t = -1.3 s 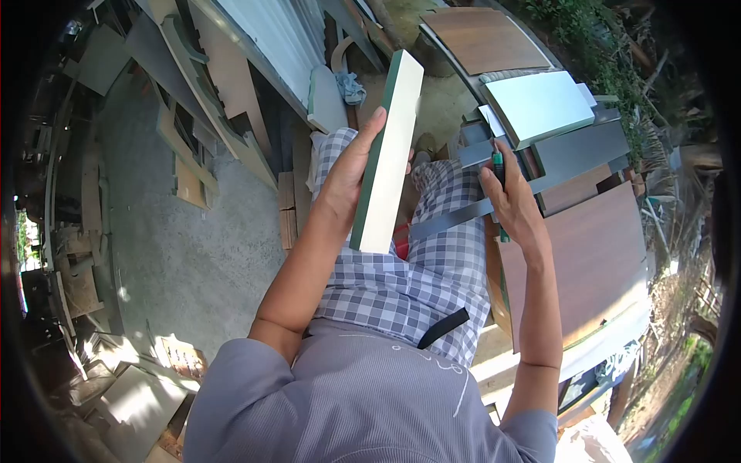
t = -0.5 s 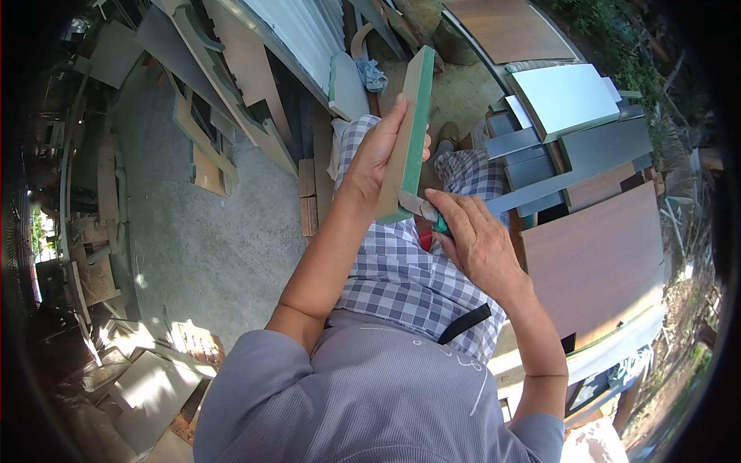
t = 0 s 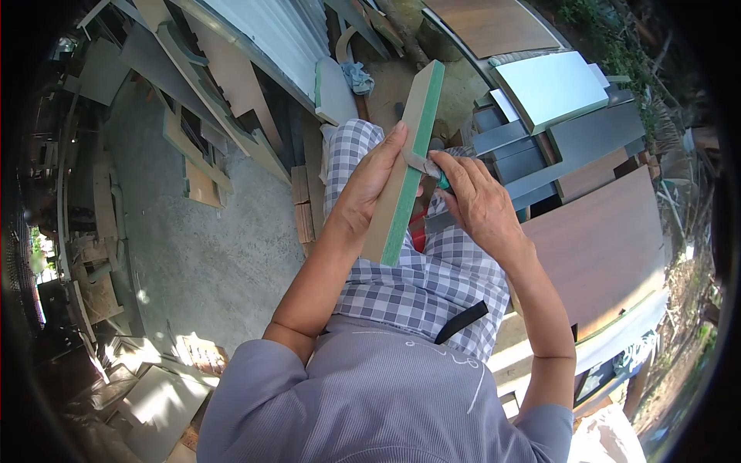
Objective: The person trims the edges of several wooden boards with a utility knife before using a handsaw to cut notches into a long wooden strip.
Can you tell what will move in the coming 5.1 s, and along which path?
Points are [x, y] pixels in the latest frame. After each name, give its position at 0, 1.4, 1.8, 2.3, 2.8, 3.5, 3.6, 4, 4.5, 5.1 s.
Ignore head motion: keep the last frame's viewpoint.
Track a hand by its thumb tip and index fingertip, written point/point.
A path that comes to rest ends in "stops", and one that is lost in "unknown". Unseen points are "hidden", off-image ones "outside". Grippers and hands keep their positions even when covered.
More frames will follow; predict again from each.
green and black utility knife: [442, 179] [505, 130] [469, 187] [555, 203] [552, 303] [576, 388] [567, 390] [559, 389] [575, 399] [560, 341]
short beige board with green edges: [406, 164] [321, 109] [394, 129] [485, 123] [577, 121] stops
long wide blue-gray board: [614, 336] [614, 336] [614, 336] [614, 336] [614, 336] [614, 336] [614, 336] [608, 346] [609, 351] [607, 279]
left hand: [399, 121]/[420, 136] [352, 125]/[336, 98] [354, 109]/[379, 104] [502, 92]/[499, 95] [601, 136]/[593, 100] outside outside [600, 460]/outside [651, 383]/[627, 380] [590, 259]/[583, 241]
right hand: [444, 195]/[435, 152] [499, 151]/[508, 119] [454, 194]/[472, 150] [553, 207]/[556, 189] [553, 308]/[558, 292] [578, 378]/[579, 387] [570, 379]/[571, 389] [564, 379]/[556, 382] [580, 388]/[577, 371] [585, 324]/[568, 311]

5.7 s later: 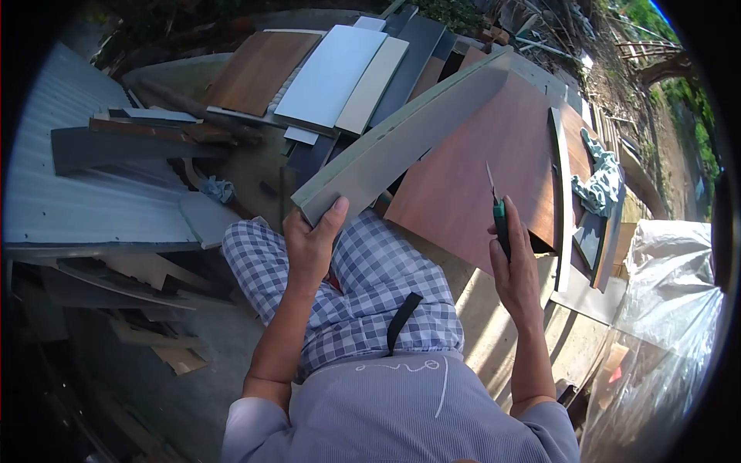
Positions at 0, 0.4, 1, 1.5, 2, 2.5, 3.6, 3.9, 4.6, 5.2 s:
green and black utility knife: [499, 212] [364, 248] [393, 213] [497, 105] [536, 76] [524, 96] [514, 227] [455, 277] [498, 207] [488, 167]
long wide blue-gray board: [405, 133] [401, 147] [411, 149] [430, 132] [442, 120] [437, 118] [470, 159] [476, 162] [469, 168] [457, 162]
left hand: [339, 197]/[337, 186] [352, 222]/[341, 188] [355, 230]/[350, 198] [350, 231]/[343, 200] [344, 233]/[332, 207] [336, 230]/[321, 210] [412, 211]/[413, 195] [414, 204]/[422, 197] [388, 228]/[402, 220] [347, 255]/[372, 251]
right hand: [493, 241]/[506, 196] [393, 276]/[357, 237] [420, 241]/[391, 199] [510, 129]/[501, 98] [538, 84]/[538, 68] [527, 88]/[519, 83] [517, 235]/[511, 220] [446, 293]/[464, 259] [501, 229]/[511, 198] [489, 186]/[496, 159]

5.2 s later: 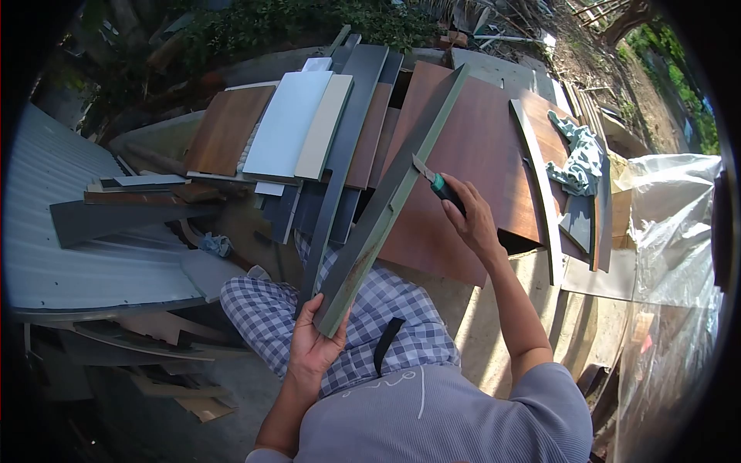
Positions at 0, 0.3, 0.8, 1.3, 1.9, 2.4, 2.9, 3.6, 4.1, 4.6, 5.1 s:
green and black utility knife: [439, 184] [467, 120] [486, 84] [477, 141] [462, 109] [453, 97] [550, 210] [283, 214] [240, 344] [234, 316] [221, 294]
long wide blue-gray board: [396, 191] [393, 193] [394, 195] [413, 216] [413, 187] [395, 173] [398, 165] [413, 144] stops
long narrow cream strip with green edges: [541, 185] [541, 185] [541, 185] [541, 185] [541, 185] [541, 185] [541, 177] [266, 208] [154, 304] [173, 296] [188, 297]
left hand: [315, 295]/[337, 288] [316, 299]/[338, 290] [317, 302]/[336, 294] [325, 309]/[336, 294] [356, 283]/[367, 292] [367, 266]/[379, 277] [372, 265]/[386, 278] [246, 247]/[279, 231] [129, 307]/[151, 298] [151, 302]/[170, 291] [177, 317]/[188, 291]
right hand: [444, 203]/[446, 174] [472, 131]/[474, 113] [483, 84]/[485, 86] [472, 117]/[467, 123] [454, 93]/[452, 99] [445, 88]/[445, 94] [544, 203]/[557, 192] [266, 227]/[275, 232] [255, 338]/[222, 339] [249, 307]/[219, 310] [232, 285]/[211, 285]

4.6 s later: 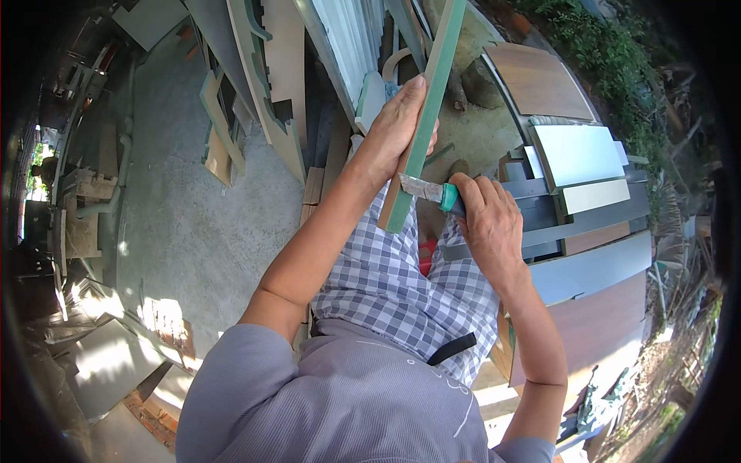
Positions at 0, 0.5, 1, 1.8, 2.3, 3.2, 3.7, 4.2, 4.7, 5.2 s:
green and black utility knife: [449, 198] [465, 171] [516, 127] [565, 131] [466, 205] [487, 158] [548, 114] [609, 134] [609, 191] [540, 334]
long narrow cream strip with green edges: [431, 104] [446, 124] [466, 144] [435, 34] [461, 52] [475, 93] [488, 145] [505, 162] [490, 147] [620, 240]
left hand: [418, 75]/[439, 99] [421, 122]/[443, 123] [425, 208]/[432, 173] [412, 46]/[432, 59] [445, 14]/[463, 43] [452, 68]/[468, 112] [440, 172]/[462, 168] [417, 248]/[411, 203] [410, 214]/[401, 188] [619, 249]/[609, 232]
right hand: [464, 211]/[458, 181] [478, 180]/[476, 158] [523, 144]/[528, 119] [552, 136]/[549, 131] [469, 218]/[470, 188] [492, 179]/[496, 146] [546, 133]/[559, 111] [601, 136]/[602, 135] [600, 196]/[591, 199] [542, 330]/[534, 319]

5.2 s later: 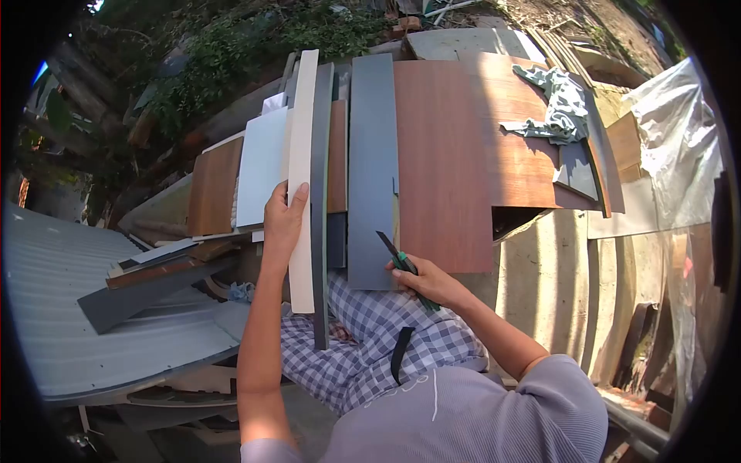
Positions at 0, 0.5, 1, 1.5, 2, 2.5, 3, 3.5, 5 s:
green and black utility knife: [405, 264] [414, 249] [460, 221] [605, 192] [571, 231] [403, 295] [434, 253] [576, 120] [541, 156]
long narrow cream strip with green edges: [301, 176] [339, 152] [349, 157] stops
long brown strip with marked green edge: [600, 162] [600, 162] [600, 162] [592, 153] [579, 155] [401, 266] [358, 269] [328, 251] [397, 199]
crumpled pale green rag: [558, 109] [558, 109] [558, 109] [558, 109] [558, 109] [558, 109] [558, 109] [537, 127] [562, 132]
left hand: [305, 183]/[301, 182] [348, 155]/[335, 156] [330, 170]/[318, 163] [235, 231]/[243, 225] [268, 247]/[282, 239] [340, 309]/[358, 279] [259, 314]/[283, 305] [217, 328]/[242, 316] [368, 296]/[383, 291]
right hand: [394, 270]/[390, 269] [410, 259]/[405, 256] [451, 228]/[448, 227] [598, 197]/[609, 190] [592, 177]/[573, 177] [383, 284]/[380, 287] [412, 265]/[416, 232] [570, 123]/[577, 116] [526, 146]/[529, 141]

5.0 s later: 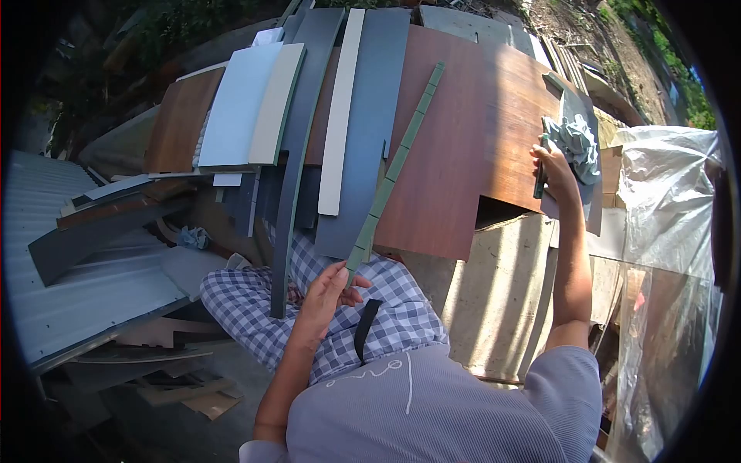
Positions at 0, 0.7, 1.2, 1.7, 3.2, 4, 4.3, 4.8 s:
long brown strip with marked green edge: [397, 166] [399, 167] [383, 169] [375, 161] [363, 138] stops
handsaw with cloth-wrapped handle: [199, 146] [199, 146] [199, 146] [199, 146] [279, 183] [390, 177] [370, 158] [367, 149]
small brown wood-grain panel: [183, 122] [183, 122] [183, 122] [183, 122] [183, 122] [178, 129] [180, 135] [125, 130]
left hand: [341, 268]/[356, 263] [351, 271]/[357, 260] [350, 272]/[352, 260] [355, 286]/[337, 257] [268, 214]/[276, 192] [134, 175]/[154, 181] [141, 166]/[152, 168] [94, 201]/[100, 192]
right hand: [531, 146]/[532, 141] [587, 169]/[601, 181] [463, 151]/[479, 133] [361, 152]/[385, 123] [316, 174]/[323, 147] [360, 188]/[358, 185] [338, 177]/[335, 173] [343, 183]/[342, 192]

